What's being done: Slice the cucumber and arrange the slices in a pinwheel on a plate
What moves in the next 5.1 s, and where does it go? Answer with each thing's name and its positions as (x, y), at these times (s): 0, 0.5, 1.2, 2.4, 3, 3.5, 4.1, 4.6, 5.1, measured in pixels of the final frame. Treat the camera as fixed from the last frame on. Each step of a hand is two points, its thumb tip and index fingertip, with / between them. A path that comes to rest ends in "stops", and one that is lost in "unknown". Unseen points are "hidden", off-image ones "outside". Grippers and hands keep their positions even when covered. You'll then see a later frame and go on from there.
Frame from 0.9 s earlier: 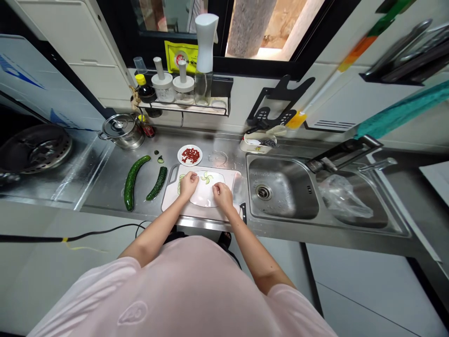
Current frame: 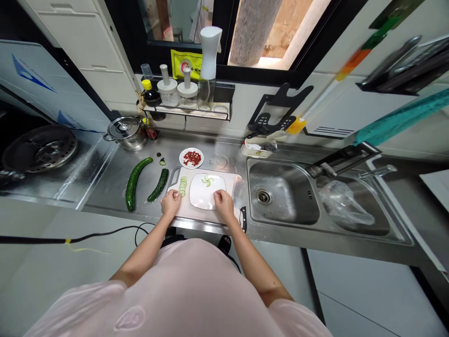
thin cucumber slice: (182, 194) (182, 194) (184, 190) (203, 187) stops
left hand: (179, 195)/(177, 194) (181, 196)/(178, 195) (183, 188)/(180, 189) (203, 192)/(200, 189) (200, 186)/(205, 195) (203, 191)/(202, 190) (206, 193)/(202, 187) stops
right hand: (216, 194)/(215, 196) (217, 196)/(216, 199) (217, 197)/(215, 199) (205, 188)/(202, 189) (208, 189)/(205, 190) (207, 192)/(205, 193) stops

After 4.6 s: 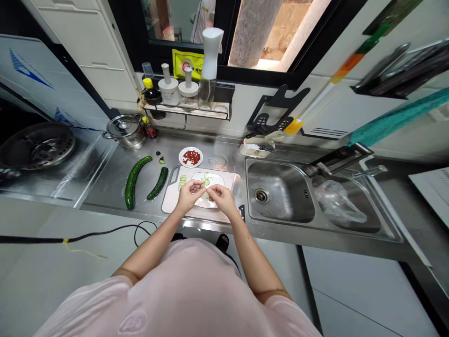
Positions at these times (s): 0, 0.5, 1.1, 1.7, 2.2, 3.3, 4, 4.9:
thin cucumber slice: (205, 187) (205, 187) (205, 186) (207, 188) (213, 193) (215, 191) stops
left hand: (206, 190)/(203, 185) (207, 189)/(204, 184) (206, 188)/(205, 183) (208, 190)/(206, 184) (214, 195)/(212, 190) (216, 193)/(216, 189) stops
right hand: (207, 189)/(208, 191) (207, 188)/(208, 191) (207, 188)/(208, 191) (209, 190)/(210, 193) (216, 195)/(216, 198) (217, 198)/(218, 198) (219, 195)/(219, 195) (220, 196)/(221, 193)

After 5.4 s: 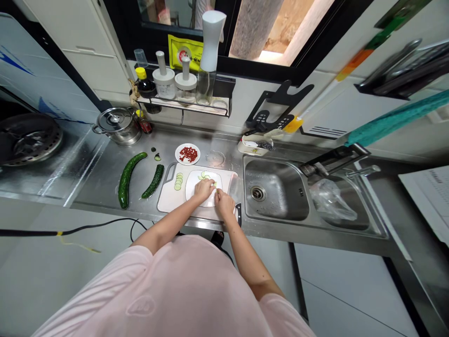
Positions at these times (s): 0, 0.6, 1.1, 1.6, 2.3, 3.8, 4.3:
left hand: (214, 187)/(215, 183) (214, 187)/(214, 183) (214, 187)/(214, 184) (215, 187)/(214, 184) (214, 188)/(214, 185) (177, 190)/(177, 187) (177, 189)/(173, 187)
right hand: (217, 194)/(217, 190) (217, 194)/(217, 190) (217, 194)/(218, 191) (217, 194)/(217, 191) (217, 194)/(218, 192) (212, 202)/(211, 197) (213, 202)/(211, 198)

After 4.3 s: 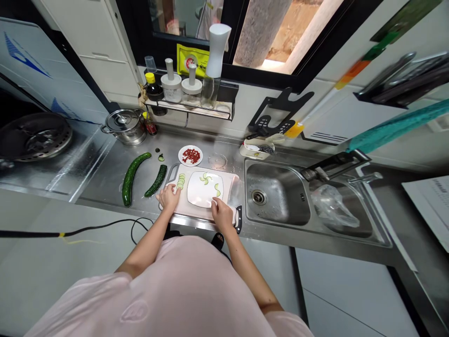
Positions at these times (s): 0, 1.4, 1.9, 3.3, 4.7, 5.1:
thin cucumber slice: (180, 186) (182, 181) (195, 179) (203, 182) (199, 179) (198, 180)
left hand: (179, 189)/(176, 187) (181, 181)/(178, 181) (193, 180)/(189, 178) (199, 178)/(209, 189) (201, 183)/(194, 178) (201, 183)/(193, 174)
right hand: (214, 203)/(212, 199) (214, 203)/(212, 199) (214, 189)/(212, 187) (209, 178)/(206, 180) (206, 180)/(205, 183) (206, 181)/(205, 183)

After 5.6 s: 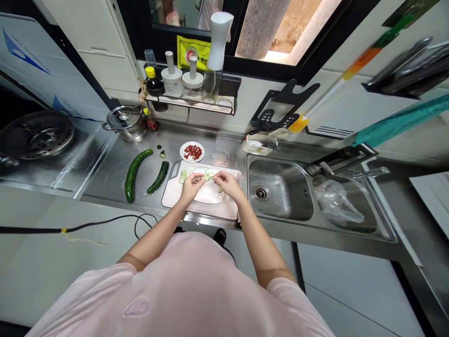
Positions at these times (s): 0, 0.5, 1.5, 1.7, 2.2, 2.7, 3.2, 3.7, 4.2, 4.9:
thin cucumber slice: (208, 178) (215, 183) (218, 183) (219, 185) stops
left hand: (206, 180)/(204, 176) (213, 185)/(212, 183) (215, 184)/(215, 182) (216, 184)/(216, 183) (216, 185)/(217, 183) (216, 188)/(219, 187) stops
right hand: (214, 177)/(214, 179) (221, 181)/(221, 184) (224, 185)/(225, 183) (223, 187)/(224, 187) stops

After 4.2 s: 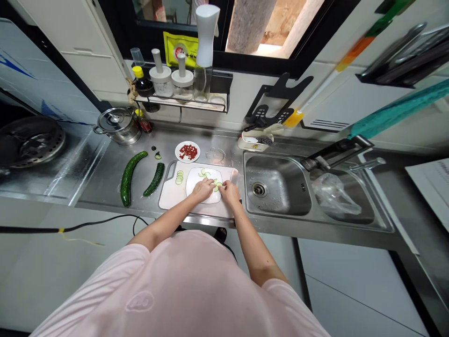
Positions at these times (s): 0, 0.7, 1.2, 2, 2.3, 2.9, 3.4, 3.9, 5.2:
thin cucumber slice: (179, 182) (179, 182) (179, 182) (179, 182) (179, 182) (179, 182) (179, 182) (178, 181) (202, 177)
left hand: (213, 188)/(216, 188) (213, 189)/(216, 188) (213, 188)/(216, 188) (212, 189)/(216, 187) (212, 190)/(216, 188) (192, 188)/(194, 185) (177, 184)/(175, 181) (177, 183)/(175, 182) (200, 177)/(199, 174)
right hand: (220, 186)/(223, 186) (221, 185)/(223, 186) (219, 187)/(223, 186) (220, 186)/(223, 186) (220, 186)/(223, 185) (220, 189)/(220, 186) (218, 191)/(218, 188) (217, 192)/(216, 190) (207, 176)/(206, 174)

